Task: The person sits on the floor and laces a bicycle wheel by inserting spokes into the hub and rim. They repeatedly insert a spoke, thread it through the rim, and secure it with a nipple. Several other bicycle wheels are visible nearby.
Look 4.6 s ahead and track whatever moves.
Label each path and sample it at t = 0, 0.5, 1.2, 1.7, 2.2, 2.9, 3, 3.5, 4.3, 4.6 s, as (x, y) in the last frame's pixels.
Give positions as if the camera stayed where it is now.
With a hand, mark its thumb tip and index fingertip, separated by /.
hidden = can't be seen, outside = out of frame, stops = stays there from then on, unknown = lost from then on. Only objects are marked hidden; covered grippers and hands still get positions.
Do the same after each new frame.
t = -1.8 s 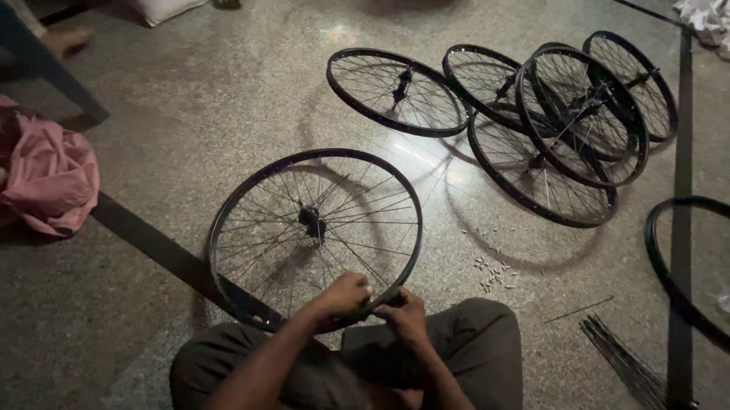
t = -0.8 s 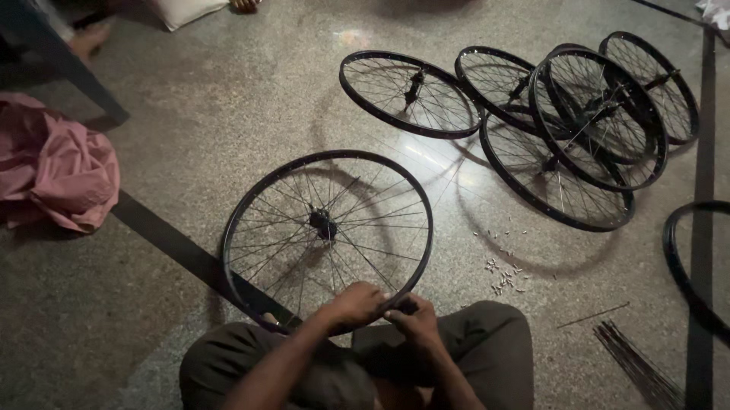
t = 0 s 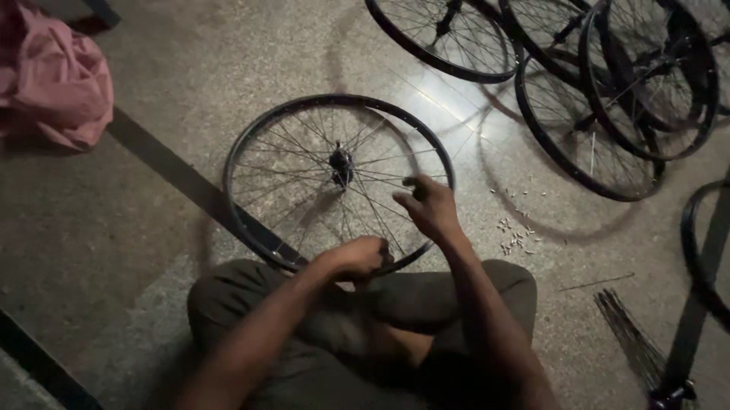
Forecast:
partly laced black bicycle wheel: (340, 182) (342, 189) (355, 201) (350, 194) (375, 232) (376, 228) (376, 222) (382, 210) (367, 212) (364, 213)
left hand: (376, 272)/(378, 265) (387, 268)/(381, 271) (386, 301)/(382, 290) (371, 297)/(370, 289) (398, 340)/(394, 333) (386, 321)/(380, 316) (387, 318)/(373, 314) (333, 158)/(334, 157) (307, 119)/(306, 112) (314, 118)/(310, 109)
right hand: (397, 197)/(407, 185) (369, 173)/(370, 167) (362, 179)/(367, 179) (382, 203)/(390, 201) (395, 258)/(389, 242) (389, 250)/(389, 233) (388, 249)/(386, 232) (377, 222)/(376, 209) (371, 226)/(366, 211) (368, 226)/(365, 211)

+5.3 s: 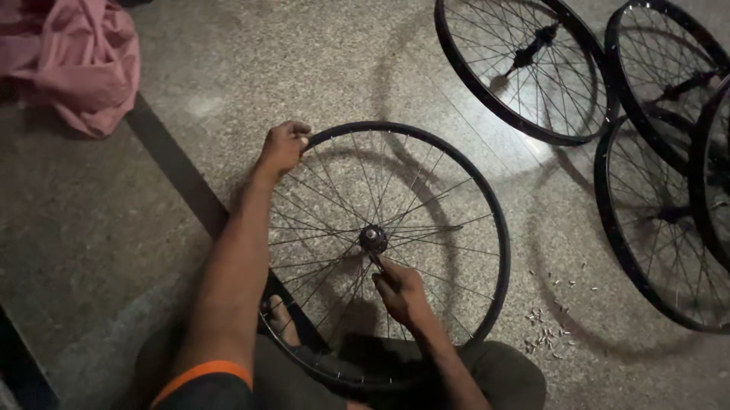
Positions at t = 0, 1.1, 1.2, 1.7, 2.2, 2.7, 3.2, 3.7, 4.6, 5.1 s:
partly laced black bicycle wheel: (379, 252) (379, 254) (379, 254) (384, 253) (386, 249) (386, 250) (393, 245) stops
left hand: (303, 145)/(307, 135) (274, 161)/(274, 159) (270, 164)/(270, 157) (275, 180)/(275, 168) (265, 212)/(264, 196) (265, 215)/(263, 200) (268, 226)/(272, 224) (272, 237)/(272, 227) (259, 237)/(268, 237) (285, 274)/(277, 259)
right hand: (377, 279)/(375, 257) (374, 280)/(373, 261) (376, 281)/(374, 260) (380, 280)/(379, 260) (382, 279)/(380, 255) (383, 277)/(385, 256) (391, 272)/(393, 254) (395, 274)/(395, 254) (398, 270)/(398, 248) (398, 269)/(398, 247)

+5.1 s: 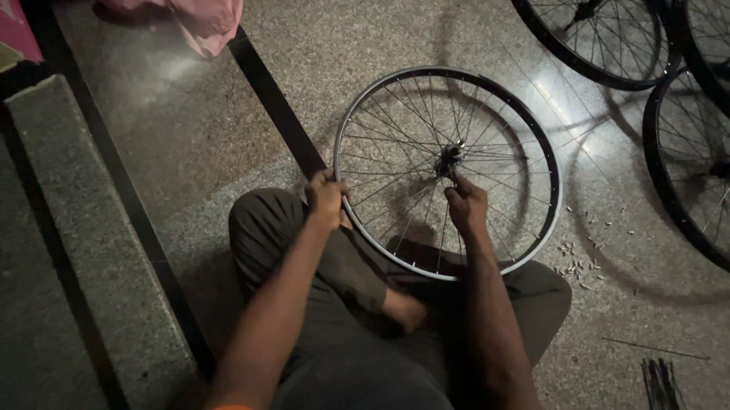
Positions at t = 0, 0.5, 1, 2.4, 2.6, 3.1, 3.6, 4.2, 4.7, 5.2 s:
partly laced black bicycle wheel: (448, 172) (449, 173) (444, 182) (442, 183) (444, 181) (446, 180) (447, 190) stops
left hand: (345, 184)/(339, 171) (332, 169)/(329, 163) (359, 110)/(360, 96) (341, 139)/(340, 125) (341, 137)/(340, 125) (425, 267)/(425, 262) (418, 295)/(415, 291) (416, 297)/(414, 294) (452, 238)/(440, 235) (453, 214)/(451, 212)
right hand: (448, 189)/(450, 171) (447, 191)/(450, 172) (442, 198)/(446, 182) (443, 199)/(445, 182) (445, 197)/(446, 180) (454, 216)/(456, 202) (459, 248)/(461, 238) (458, 250)/(462, 241) (456, 260)/(461, 250) (482, 201)/(470, 198)

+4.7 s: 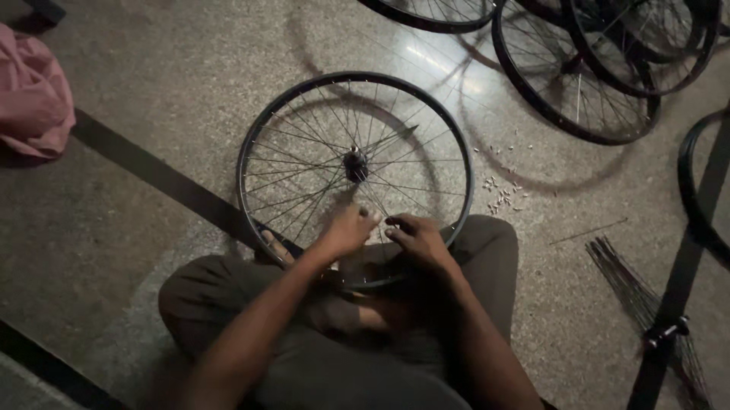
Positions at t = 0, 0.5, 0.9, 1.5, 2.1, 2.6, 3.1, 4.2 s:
partly laced black bicycle wheel: (356, 179) (353, 176) (346, 175) (337, 170) (337, 167) (335, 175) (296, 154) (293, 160)
left hand: (376, 216)/(367, 218) (368, 195)/(366, 194) (360, 194)/(358, 191) (360, 180)/(358, 175) (369, 224)/(364, 218) (379, 249)/(370, 241) (365, 196)/(362, 200) (367, 200)/(361, 202)
right hand: (389, 233)/(389, 222) (386, 172)/(375, 175) (376, 141)/(377, 147) (422, 204)/(414, 202) (446, 236)/(439, 228) (438, 243)/(431, 238) (395, 204)/(396, 200) (381, 231)/(378, 227)

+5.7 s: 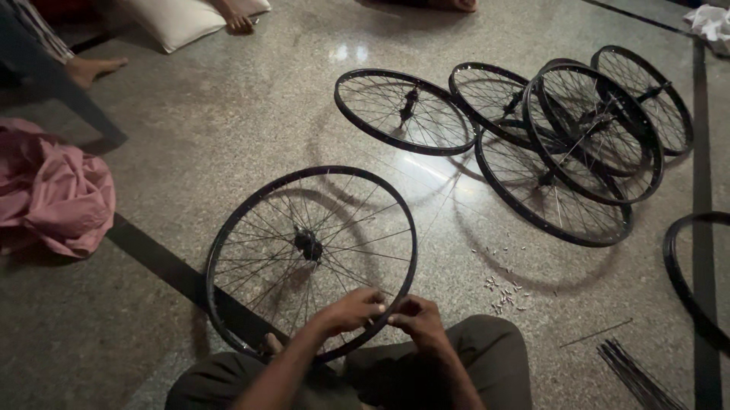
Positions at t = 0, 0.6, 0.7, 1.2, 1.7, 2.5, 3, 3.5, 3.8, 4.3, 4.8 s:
left hand: (388, 308)/(385, 312) (386, 313)/(383, 316) (387, 309)/(382, 312) (372, 326)/(369, 324) (374, 318)/(369, 312) (384, 299)/(384, 304) (384, 301)/(386, 310) (381, 308)/(381, 314) (382, 306)/(380, 317) (381, 308)/(378, 320) (382, 304)/(381, 314)
right hand: (391, 321)/(396, 317) (392, 323)/(395, 319) (394, 323)/(392, 317) (421, 305)/(419, 297) (419, 298)/(414, 288) (404, 308)/(403, 305) (391, 321)/(390, 316) (388, 323)/(391, 318) (385, 324)/(387, 319) (384, 324)/(391, 317) (384, 316)/(386, 310)

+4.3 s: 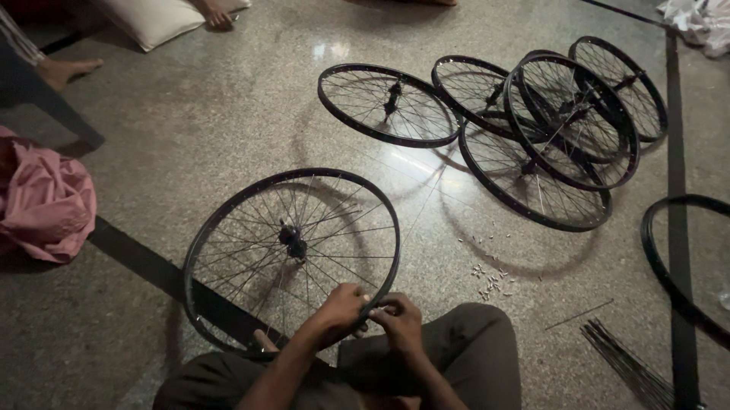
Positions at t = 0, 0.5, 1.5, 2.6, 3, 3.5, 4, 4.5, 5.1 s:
partly laced black bicycle wheel: (292, 259) (302, 251) (302, 255) (301, 249) (304, 243) (304, 239) (307, 245) (312, 256) (310, 248)
left hand: (371, 297)/(369, 309) (372, 293)/(371, 303) (370, 300)/(366, 305) (344, 277)/(340, 273) (331, 261)/(337, 267) (328, 260)/(333, 268) (332, 263)/(336, 270) stops
right hand: (374, 313)/(381, 306) (374, 305)/(376, 299) (373, 312)/(375, 306) (386, 303)/(393, 298) (354, 249)/(352, 239) (344, 256)/(344, 249) (345, 250)/(346, 244) (346, 251)/(353, 250) (362, 270)/(369, 272)

